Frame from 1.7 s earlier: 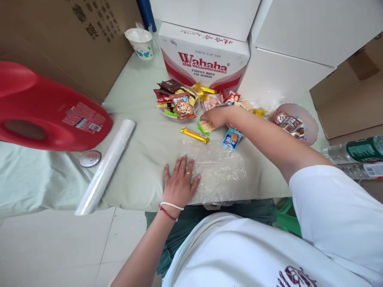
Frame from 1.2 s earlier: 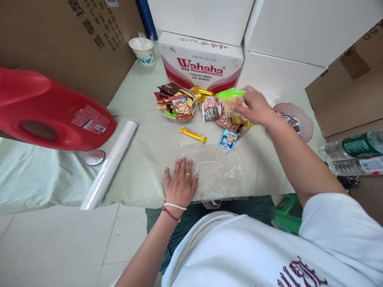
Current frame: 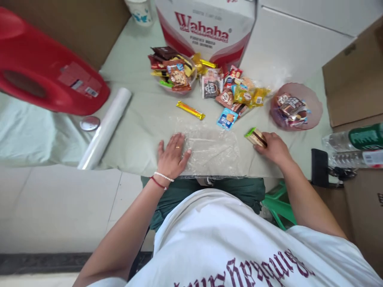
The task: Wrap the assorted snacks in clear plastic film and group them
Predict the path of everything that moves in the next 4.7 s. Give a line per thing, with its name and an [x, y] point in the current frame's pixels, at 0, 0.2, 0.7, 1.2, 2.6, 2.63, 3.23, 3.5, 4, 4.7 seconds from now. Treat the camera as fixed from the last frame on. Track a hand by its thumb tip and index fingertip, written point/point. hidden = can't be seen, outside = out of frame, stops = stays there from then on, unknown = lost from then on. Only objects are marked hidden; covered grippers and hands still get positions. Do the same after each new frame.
green-edged cracker packet: [256, 138] [261, 127] [228, 128] [196, 149] [201, 148] [201, 148] [201, 148] [199, 146] [195, 144] [200, 144]
clear plastic film sheet: [211, 150] [208, 150] [202, 151] [201, 151] [201, 143] [201, 143] [203, 143] [203, 144] stops
left hand: [187, 151]/[184, 136] [191, 154]/[183, 136] [191, 161]/[178, 138] [181, 154]/[174, 138] [151, 142]/[153, 136] [152, 147]/[155, 141] [186, 138]/[177, 124] [186, 136]/[180, 128] [190, 142]/[192, 141] [203, 158]/[208, 147]
right hand: [256, 146]/[260, 137] [253, 138]/[258, 126] [228, 137]/[232, 128] [203, 156]/[200, 145] [215, 126]/[212, 121] [211, 126]/[208, 120] [197, 127]/[198, 128] [197, 134]/[190, 133] [202, 155]/[192, 151] [214, 143]/[213, 144]

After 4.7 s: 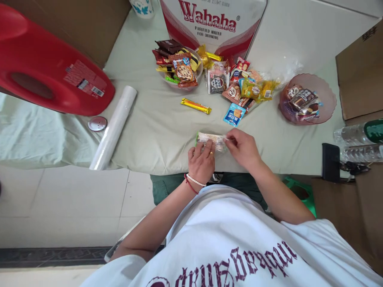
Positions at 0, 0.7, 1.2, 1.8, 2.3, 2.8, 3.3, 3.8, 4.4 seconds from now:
green-edged cracker packet: [210, 141] [201, 136] [214, 138] [328, 91] [313, 81] [316, 83] [318, 85] [321, 87] [321, 87]
clear plastic film sheet: [214, 142] [202, 136] [210, 139] [329, 91] [313, 81] [316, 83] [318, 85] [321, 87] [321, 87]
clear plastic film sheet: hidden hidden hidden hidden hidden hidden [301, 59] [232, 142] [220, 146]
left hand: [212, 154]/[217, 143] [201, 140]/[196, 135] unknown
right hand: [223, 139]/[223, 141] [208, 142]/[204, 139] [214, 142]/[212, 138] [328, 87]/[322, 81] [308, 88]/[305, 88] [303, 87]/[296, 86] [319, 55]/[315, 63] [235, 145]/[235, 143] [232, 151]/[224, 151]

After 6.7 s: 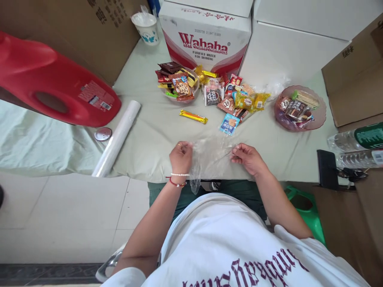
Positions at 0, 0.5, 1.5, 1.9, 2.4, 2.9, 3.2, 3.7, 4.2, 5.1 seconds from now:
yellow snack packet: [244, 101] [244, 101] [245, 100] [234, 132] [233, 134] [213, 152] stops
clear plastic film sheet: [209, 155] [217, 155] [220, 156] [219, 159] [217, 159] [217, 163] [215, 157] [218, 149] [218, 145] [215, 152]
left hand: [192, 144]/[191, 147] [201, 157]/[203, 156] [198, 151]/[195, 137] [200, 153]/[195, 138] [193, 162]/[192, 152] [197, 159]/[197, 143] [183, 164]/[188, 148] [188, 159]/[192, 159] [183, 157]/[190, 150] [180, 148]/[181, 144]
right hand: [232, 150]/[236, 152] [236, 149]/[240, 152] [245, 108]/[248, 100] [233, 140]/[233, 126] [232, 132]/[231, 126] [218, 158]/[209, 147] [235, 182]/[232, 169] [243, 163]/[239, 164] [225, 131]/[220, 123] [214, 161]/[204, 154]

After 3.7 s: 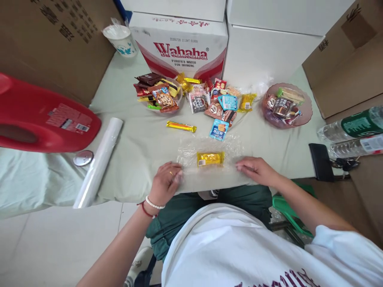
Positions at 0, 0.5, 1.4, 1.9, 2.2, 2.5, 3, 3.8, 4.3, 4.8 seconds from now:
yellow snack packet: [210, 159] [210, 159] [208, 158] [211, 155] [210, 157] [209, 157] [198, 160] [301, 104] stops
clear plastic film sheet: [211, 157] [210, 153] [209, 161] [222, 158] [221, 158] [213, 158] [198, 160] [302, 104] stops
left hand: [181, 172]/[185, 172] [173, 174]/[180, 165] [171, 163]/[172, 157] [217, 169]/[217, 158] [210, 174]/[217, 158] [209, 173]/[218, 159] [178, 176]/[183, 170] [180, 169]/[183, 167] stops
right hand: [238, 168]/[234, 170] [216, 137]/[210, 129] [209, 170]/[198, 164] [216, 181]/[206, 177] [239, 163]/[241, 155] [224, 152]/[223, 154] [191, 169]/[195, 155] [302, 94]/[303, 95] [306, 82]/[303, 79] unknown

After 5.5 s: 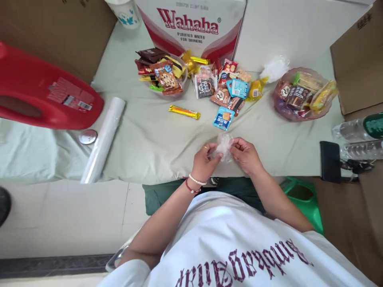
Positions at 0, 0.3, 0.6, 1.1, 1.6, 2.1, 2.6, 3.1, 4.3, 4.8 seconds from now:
brown snack packet: [221, 96] [221, 96] [221, 96] [221, 96] [221, 96] [221, 96] [221, 96] [221, 96] [218, 94] [212, 143]
clear plastic film sheet: [224, 147] [222, 151] [217, 156] [207, 160] [205, 146] [206, 152] [198, 150] [206, 149] [216, 155] [215, 159]
left hand: [224, 155]/[216, 146] [213, 149]/[208, 149] [208, 157]/[199, 156] [192, 152]/[181, 151] [200, 151]/[197, 152] [196, 146]/[200, 153] [171, 143]/[168, 148] [186, 152]/[189, 156] [187, 168]/[185, 138] [188, 175]/[188, 141]
right hand: [227, 146]/[229, 145] [233, 146]/[233, 147] [231, 151]/[231, 151] [225, 159]/[226, 152] [223, 165]/[212, 162] [214, 158]/[212, 155] [221, 142]/[225, 146] [220, 147]/[224, 150] [214, 96]/[214, 95] [212, 133]/[220, 130]

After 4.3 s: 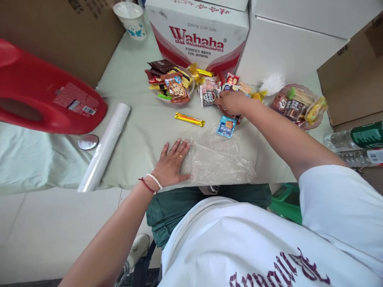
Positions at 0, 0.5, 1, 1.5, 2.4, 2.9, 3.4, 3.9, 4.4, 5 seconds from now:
brown snack packet: [221, 104] [220, 151] [225, 138] [203, 155] [210, 158] [210, 158] [210, 158] [208, 157] [208, 158] [213, 152]
clear plastic film sheet: [220, 161] [219, 165] [219, 164] [212, 163] [206, 160] [211, 157] [210, 152] [201, 154] [212, 157] [220, 154]
left hand: [191, 175]/[189, 145] [192, 181]/[192, 147] [189, 185]/[189, 151] [190, 160]/[188, 146] [177, 176]/[183, 163] [180, 173]/[187, 170] [160, 169]/[164, 159] [205, 165]/[210, 159] [187, 155]/[182, 155] [217, 167]/[220, 157]
right hand: [218, 106]/[217, 104] [220, 141]/[227, 138] [228, 143]/[231, 144] [207, 161]/[207, 147] [225, 171]/[217, 159] [241, 171]/[234, 171] [220, 127]/[216, 118] [209, 149]/[201, 148] [213, 166]/[200, 165] [229, 166]/[224, 163]

